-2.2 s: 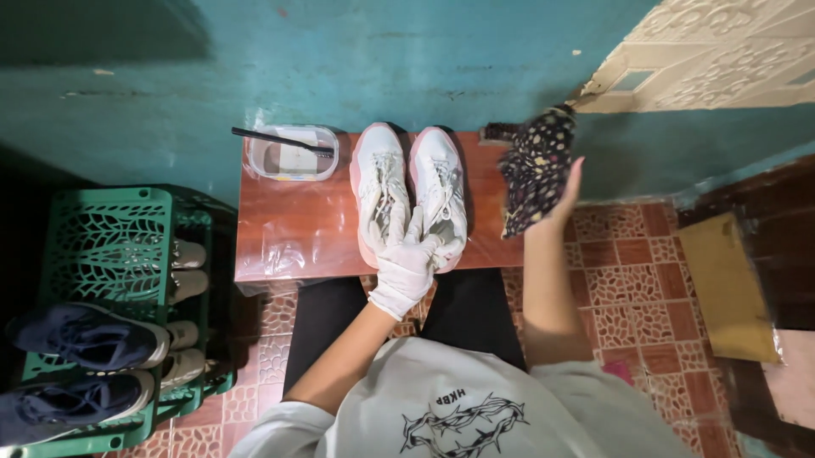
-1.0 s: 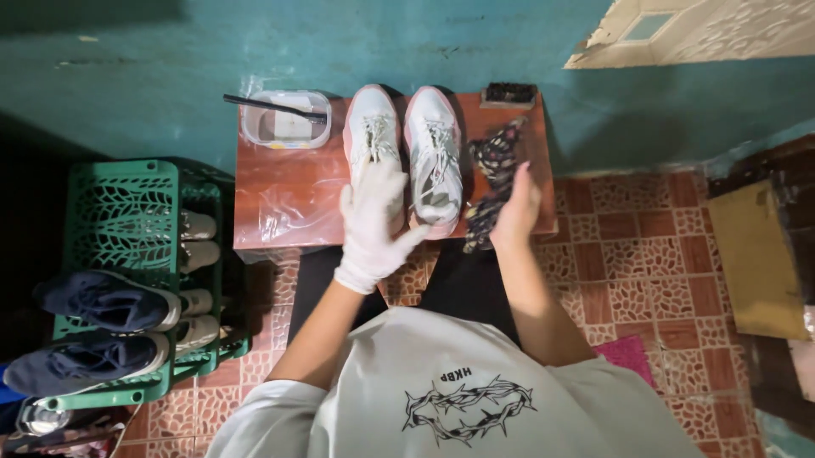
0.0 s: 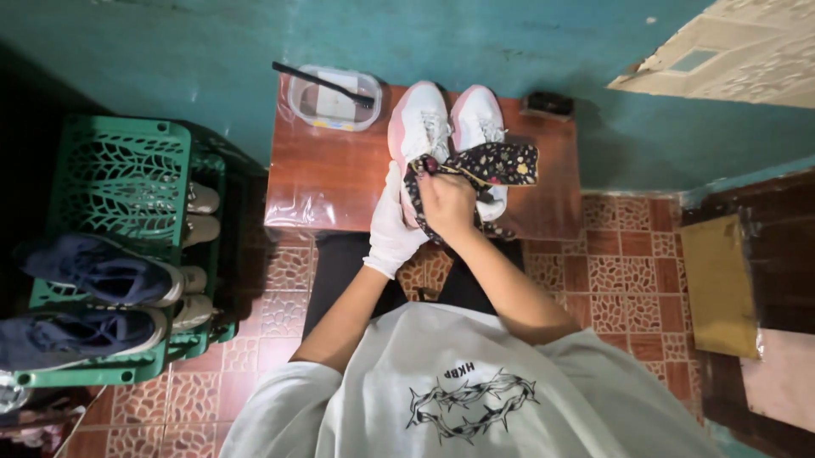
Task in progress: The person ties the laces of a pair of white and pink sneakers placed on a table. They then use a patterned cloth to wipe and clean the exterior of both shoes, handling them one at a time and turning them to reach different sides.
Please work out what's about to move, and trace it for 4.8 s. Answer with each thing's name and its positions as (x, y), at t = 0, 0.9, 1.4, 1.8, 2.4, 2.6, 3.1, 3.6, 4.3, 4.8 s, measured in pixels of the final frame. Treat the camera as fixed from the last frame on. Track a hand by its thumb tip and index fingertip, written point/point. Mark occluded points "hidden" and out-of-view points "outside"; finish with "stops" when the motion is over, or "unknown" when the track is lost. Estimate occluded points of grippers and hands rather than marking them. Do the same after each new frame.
white and pink sneaker: (418, 142) (416, 166) (420, 164) stops
white and pink sneaker: (479, 137) (479, 137) (479, 137) (479, 137) (479, 137) (479, 137) (491, 158) (482, 158) (473, 178) (484, 158)
black floral cloth: (474, 172) (439, 142) (428, 97) (457, 79) (468, 103) (498, 89) (501, 115) (565, 124) (534, 115) (546, 140)
left hand: (438, 226)/(388, 164) (439, 240)/(388, 171) (439, 234)/(385, 166) (438, 237)/(385, 167) (442, 242)/(391, 170) (447, 240)/(397, 166) (497, 229)/(506, 195) (483, 232)/(484, 202) (487, 230)/(485, 203) (496, 232)/(491, 202)
right hand: (421, 177)/(429, 200) (447, 90)/(455, 107) (398, 106)/(401, 101) (479, 46)/(461, 41) (454, 95)/(458, 94) (515, 64)/(510, 74) (495, 121)/(496, 110) (572, 119)/(588, 108) (472, 152)/(473, 137) (559, 134)/(556, 128)

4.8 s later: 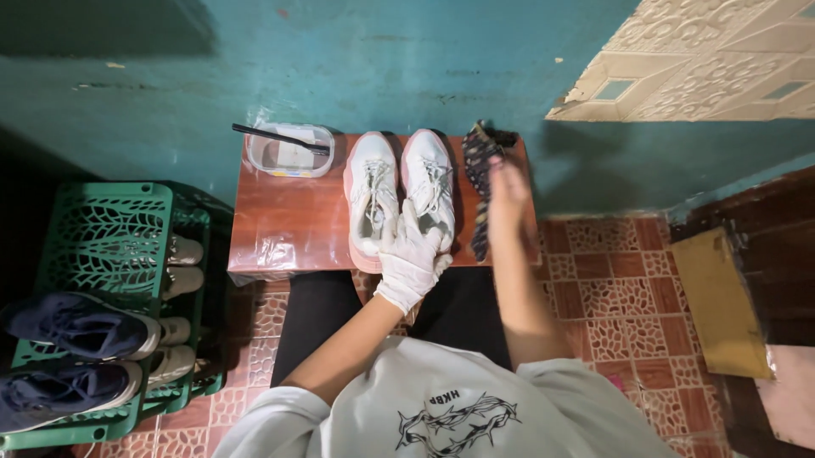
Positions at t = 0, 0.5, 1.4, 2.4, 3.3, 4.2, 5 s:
white and pink sneaker: (429, 193) (431, 188) (445, 215) (457, 192) (465, 182) (448, 175) (446, 220)
black floral cloth: (481, 172) (560, 196) (469, 185) (526, 208) (509, 218) (612, 156) (451, 209)
left hand: (448, 262)/(437, 233) (465, 239)/(464, 217) (458, 263)/(424, 214) (459, 255)/(439, 193) (456, 270)/(488, 219) (473, 234)/(453, 177) (407, 175)/(400, 163)
right hand: (492, 166)/(489, 160) (596, 165)/(581, 165) (457, 191)/(481, 159) (560, 217)/(571, 211) (507, 216)/(508, 211) (689, 133)/(696, 54) (526, 210)/(524, 164)

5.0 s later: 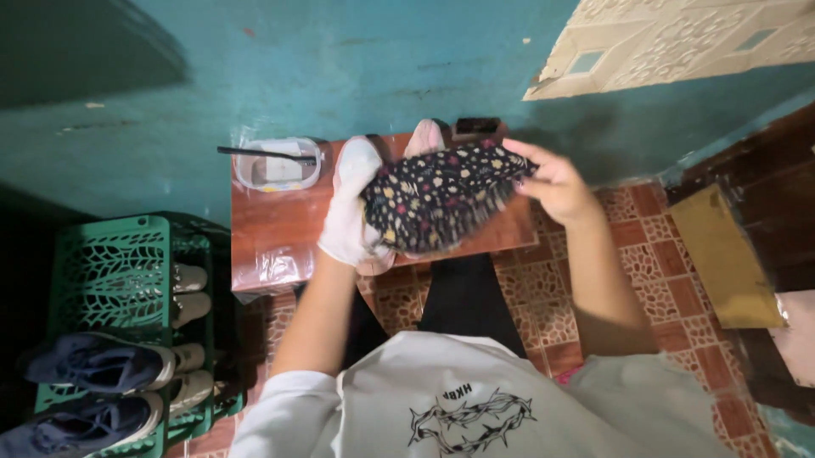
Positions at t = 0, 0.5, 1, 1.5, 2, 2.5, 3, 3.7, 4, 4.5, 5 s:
black floral cloth: (439, 197) (428, 89) (405, 201) (406, 198) (444, 145) (426, 183) (404, 203) (425, 207) (403, 187) (439, 212) (477, 212)
left hand: (391, 169)/(383, 158) (348, 68)/(338, 43) (356, 203)/(353, 193) (351, 223)/(332, 199) (320, 151)/(315, 116) (288, 106)/(278, 111) (304, 204)/(305, 179) (404, 203)/(404, 179) (409, 160)/(409, 151) (430, 169)/(447, 143) (462, 147)/(460, 135)
right hand: (513, 188)/(505, 143) (552, 50)/(593, 22) (489, 201)/(505, 209) (484, 205)/(482, 203) (575, 137)/(596, 95) (535, 103)/(534, 88) (516, 188)/(511, 178) (484, 191)/(479, 171) (380, 243)/(379, 221) (440, 189)/(449, 176) (476, 220)/(452, 161)

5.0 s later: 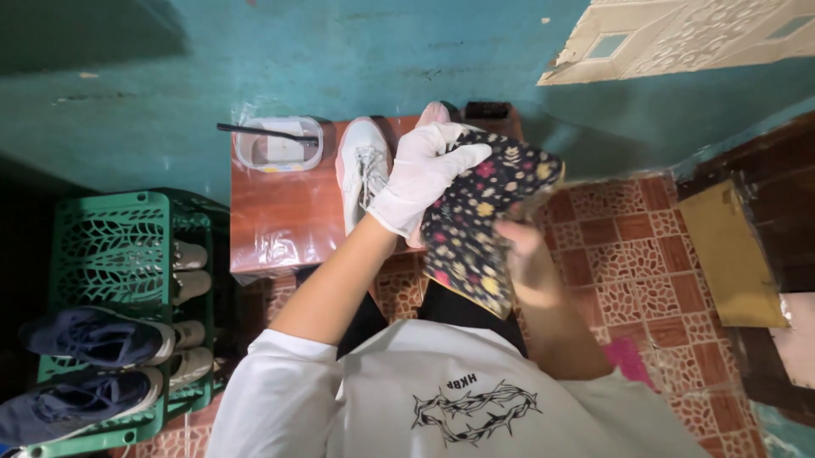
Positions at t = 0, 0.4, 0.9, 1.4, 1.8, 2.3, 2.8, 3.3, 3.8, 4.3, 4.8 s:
white and pink sneaker: (434, 116) (432, 165) (429, 171) (429, 166) (429, 163) (430, 160) (453, 185) (430, 189) stops
black floral cloth: (486, 210) (482, 128) (447, 135) (467, 119) (463, 184) (582, 194) (518, 170) (476, 264) (449, 163) (515, 246) (454, 244)
left hand: (474, 140)/(473, 127) (453, 253)/(436, 198) (444, 237)/(442, 206) (445, 229)/(440, 202) (454, 225)/(446, 197) (423, 198)/(428, 178) (454, 248)/(427, 214) (432, 254)/(413, 241) (430, 247)/(418, 233) (428, 239)/(416, 235) (426, 240)/(416, 231)
right hand: (486, 219)/(463, 154) (501, 173)/(479, 131) (450, 160)/(435, 136) (486, 137)/(474, 90) (476, 176)/(463, 159) (605, 152)/(591, 155) (521, 161)/(519, 150) (515, 265)/(464, 255) (488, 196)/(454, 159) (537, 245)/(482, 234) (484, 265)/(446, 250)

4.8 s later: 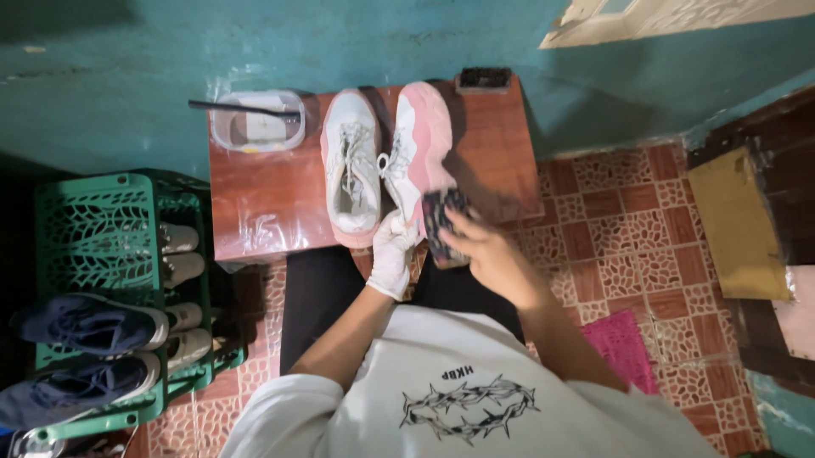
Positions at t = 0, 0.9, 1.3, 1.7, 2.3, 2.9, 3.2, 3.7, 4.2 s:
white and pink sneaker: (352, 167) (352, 167) (352, 167) (352, 167) (341, 150) (336, 167) (345, 149) (350, 169) (361, 158)
white and pink sneaker: (420, 159) (431, 141) (426, 136) (405, 146) (396, 177) stops
black floral cloth: (447, 225) (474, 200) (546, 210) (559, 187) (507, 158) (359, 124) (392, 160) (356, 128) (381, 123)
left hand: (419, 218)/(409, 210) (431, 178)/(423, 178) (437, 163)/(424, 163) (451, 231)/(426, 177) (364, 202)/(342, 173) (372, 205)/(359, 187) (370, 203)/(363, 197) (359, 204)/(338, 185) (376, 214)/(352, 191)
right hand: (479, 247)/(438, 232) (513, 228)/(465, 218) (563, 198)/(548, 171) (611, 182)/(585, 144) (529, 141)/(522, 111) (379, 137)/(331, 132) (420, 170)/(368, 173) (386, 158)/(340, 146) (368, 137)/(345, 127)

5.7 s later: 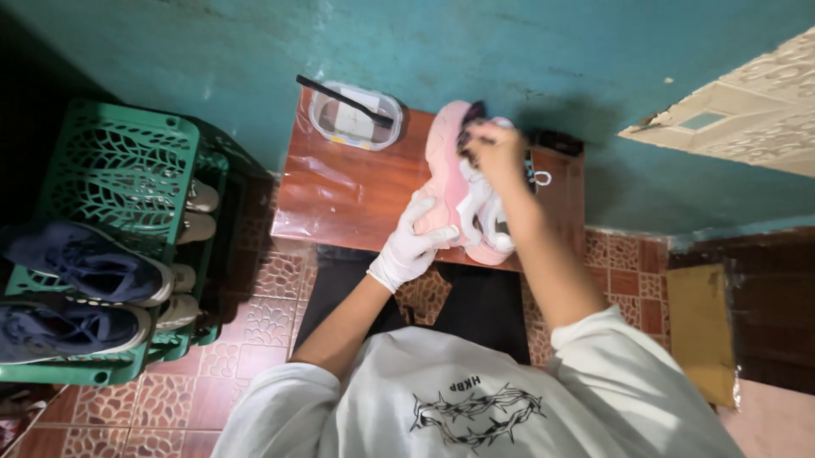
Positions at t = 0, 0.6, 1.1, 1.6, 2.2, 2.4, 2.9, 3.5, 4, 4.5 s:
white and pink sneaker: (452, 174) (449, 174) (461, 189) (451, 181) (438, 174) (438, 174) (445, 173) (446, 193) (413, 191) (406, 188)
black floral cloth: (484, 137) (477, 121) (505, 168) (573, 205) (566, 215) (566, 212) (564, 210) (542, 172) (470, 233) (453, 192)
left hand: (442, 235)/(456, 228) (434, 225)/(451, 224) (437, 240)/(456, 236) (450, 220)/(449, 194) (451, 224)/(467, 190) (444, 221)/(438, 192) (459, 239)/(452, 215) (429, 256)/(419, 236) (393, 256)/(382, 233) (397, 254)/(384, 231)
right hand: (467, 140)/(465, 125) (454, 111)/(442, 101) (515, 166)/(500, 152) (599, 201)/(617, 180) (591, 208)/(600, 191) (594, 204)/(599, 184) (585, 204)/(599, 180) (553, 161)/(560, 135) (485, 216)/(467, 202) (447, 198)/(429, 189)

